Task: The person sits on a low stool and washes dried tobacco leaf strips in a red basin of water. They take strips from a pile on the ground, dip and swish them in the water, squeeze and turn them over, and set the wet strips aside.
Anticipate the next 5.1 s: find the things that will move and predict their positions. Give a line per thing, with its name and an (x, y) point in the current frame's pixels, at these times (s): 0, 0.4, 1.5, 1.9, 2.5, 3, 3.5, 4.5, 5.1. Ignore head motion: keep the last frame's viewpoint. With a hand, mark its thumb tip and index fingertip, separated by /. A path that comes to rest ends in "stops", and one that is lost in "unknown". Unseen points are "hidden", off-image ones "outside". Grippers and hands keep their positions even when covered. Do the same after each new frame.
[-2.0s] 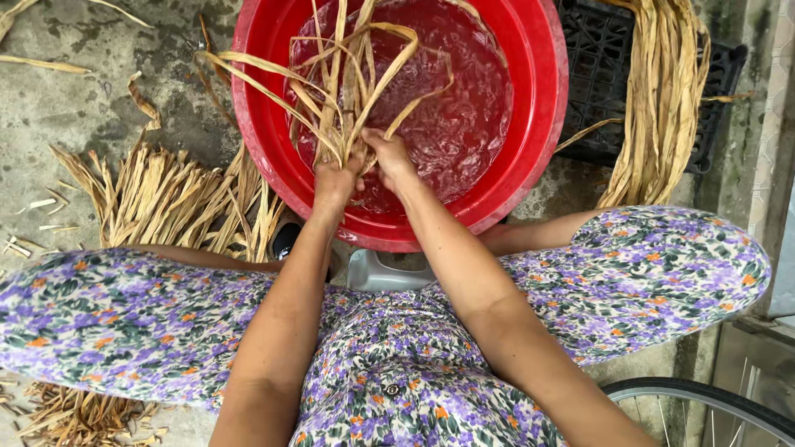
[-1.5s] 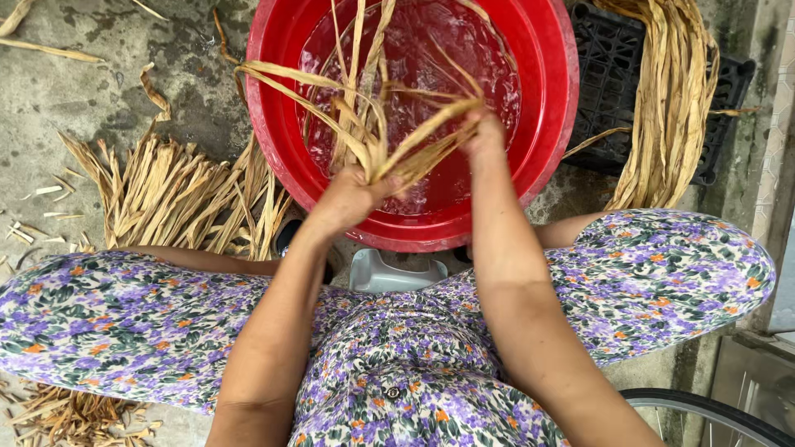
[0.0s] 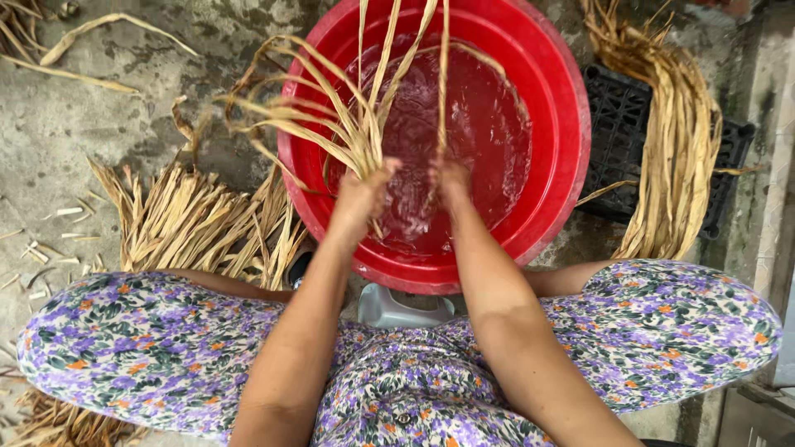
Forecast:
first bunch of tan leaf strips: (354, 118) (357, 126) (283, 98) (200, 99) (350, 130) (354, 132) (365, 141) hidden (297, 113)
left hand: (388, 168)/(395, 170) (402, 182)/(402, 176) (315, 147)/(327, 153) (248, 106)/(269, 99) (382, 184)/(382, 178) (392, 182)/(388, 189) (389, 199)/(392, 203) unknown
right hand: (438, 161)/(431, 163) (430, 143)/(418, 143) (545, 124)/(534, 112) (424, 139)/(431, 134) (436, 170)/(432, 173) (389, 166)/(386, 162) (474, 128)/(456, 133) (443, 152)/(443, 149) (353, 157)/(370, 132)

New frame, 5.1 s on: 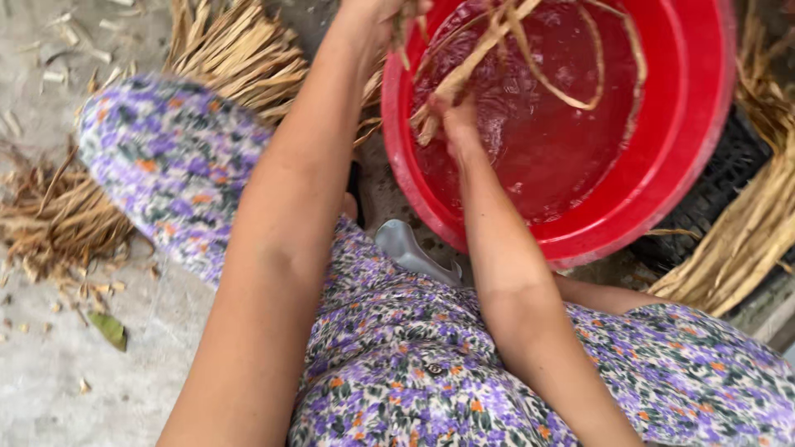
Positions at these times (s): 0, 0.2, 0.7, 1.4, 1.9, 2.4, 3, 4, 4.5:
first bunch of tan leaf strips: (407, 19) (409, 34) (430, 38) (450, 65) (424, 62) outside (438, 65) outside outside
left hand: outside outside/(440, 6) (451, 101)/(445, 118) (469, 138)/(453, 151) (466, 138)/(467, 129) outside (447, 134)/(450, 136) outside outside
right hand: (432, 94)/(459, 75) (468, 120)/(464, 116) (486, 134)/(484, 132) (488, 122)/(480, 127) (571, 148)/(556, 148) (479, 96)/(479, 98) (500, 122)/(486, 114) (588, 90)/(563, 85) (446, 83)/(452, 74)

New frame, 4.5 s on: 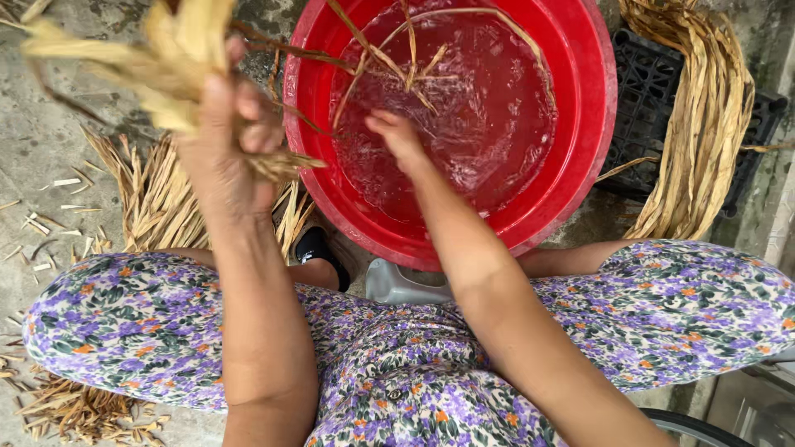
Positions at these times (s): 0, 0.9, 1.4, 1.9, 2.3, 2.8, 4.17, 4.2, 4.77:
first bunch of tan leaf strips: (168, 68) (274, 84) (150, 36) (352, 103) (398, 129) (343, 104) (437, 138) (443, 137) (410, 179)
left hand: (224, 73)/(242, 54) (312, 91)/(321, 75) (222, 28)/(238, 36) (392, 152)/(394, 158) (421, 194)/(415, 211) (363, 148)/(364, 170) (423, 246)/(415, 232) (427, 250)/(419, 236) (331, 299)/(333, 290)
right hand: (363, 117)/(367, 106) (408, 142)/(406, 149) (455, 152)/(457, 159) (389, 142)/(382, 145) (407, 132)/(402, 127) (453, 98)/(420, 108) (425, 149)/(420, 146) (434, 145)/(429, 146) (554, 13)/(532, 18)

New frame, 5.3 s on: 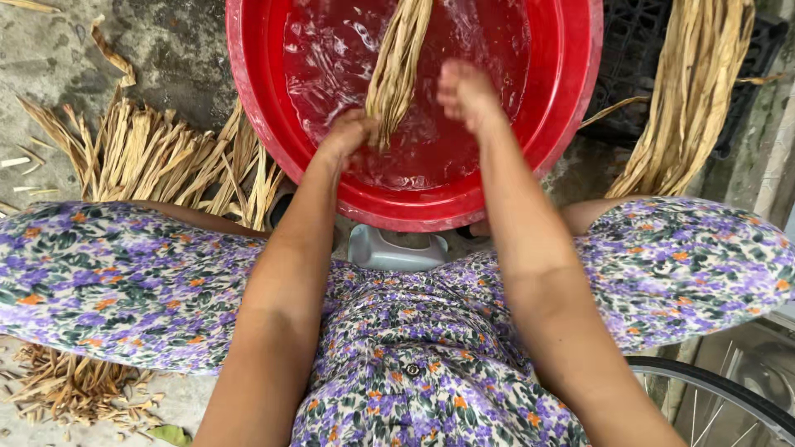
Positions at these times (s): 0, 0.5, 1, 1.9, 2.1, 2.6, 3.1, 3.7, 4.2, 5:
first bunch of tan leaf strips: (400, 56) (402, 75) (407, 64) (389, 34) (407, 38) (382, 29) (422, 13) (349, 78) outside (357, 29)
left hand: (381, 113)/(376, 112) (382, 132)/(371, 130) (394, 147)/(386, 140) (375, 88)/(391, 94) (390, 99)/(407, 100) (382, 107)/(385, 106) (386, 124)/(378, 123) (344, 68)/(351, 65) (297, 47)/(313, 69) (395, 78)/(401, 92)
right hand: (447, 67)/(445, 63) (399, 116)/(406, 126) (396, 118)/(391, 121) (371, 100)/(370, 98) (404, 91)/(402, 87) (385, 87)/(375, 96) (409, 130)/(406, 128) (418, 181)/(429, 176) (489, 69)/(491, 62) (394, 141)/(405, 146)

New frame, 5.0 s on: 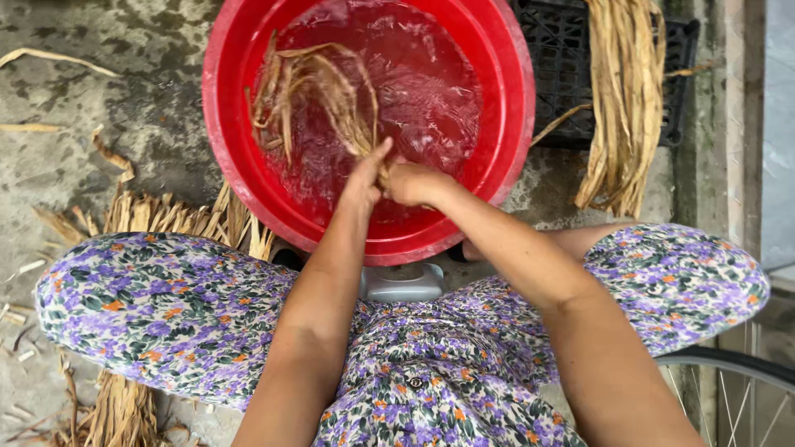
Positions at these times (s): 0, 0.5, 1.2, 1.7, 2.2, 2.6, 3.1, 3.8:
first bunch of tan leaf strips: (335, 99) (470, 109) (644, 114) (636, 111) hidden hidden hidden hidden
left hand: (377, 134)/(384, 144) (320, 104)/(330, 107) (400, 17)/(406, 12) (311, 71)/(318, 64) unknown
right hand: (386, 191)/(397, 193) (640, 123)/(640, 128) (652, 167)/(650, 179) (640, 175)/(642, 181) (624, 116)/(628, 98) (579, 76)/(574, 47) (595, 62)/(598, 35) (605, 72)/(596, 50)

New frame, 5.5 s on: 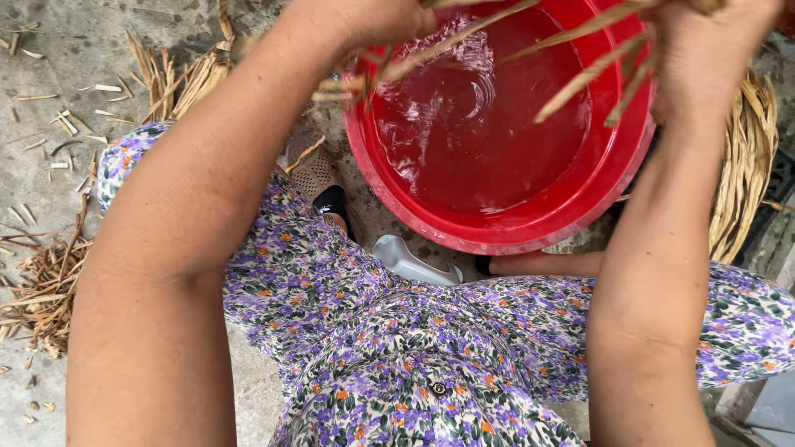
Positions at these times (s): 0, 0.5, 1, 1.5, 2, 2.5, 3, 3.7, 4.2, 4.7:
second bunch of tan leaf strips: (522, 19) (503, 82) (496, 83) (486, 102) (465, 99) (468, 121) (474, 102) (476, 106) (487, 125) (487, 125)
single thin tan leaf strip: (306, 154) (306, 154) (306, 154) (341, 95) (302, 1) (510, 33) hidden hidden hidden hidden
single long tan leaf strip: hidden hidden hidden hidden hidden hidden (545, 82) (530, 90) (520, 116) (356, 20)
right hand: (667, 12)/outside (535, 148)/(564, 134) (485, 148)/(539, 109) (487, 176)/(493, 180) (478, 128)/(489, 112) (500, 66)/(488, 74) (488, 151)/(495, 131) (499, 115)/(485, 116) (507, 139)/(489, 148) (558, 145)/(534, 151)

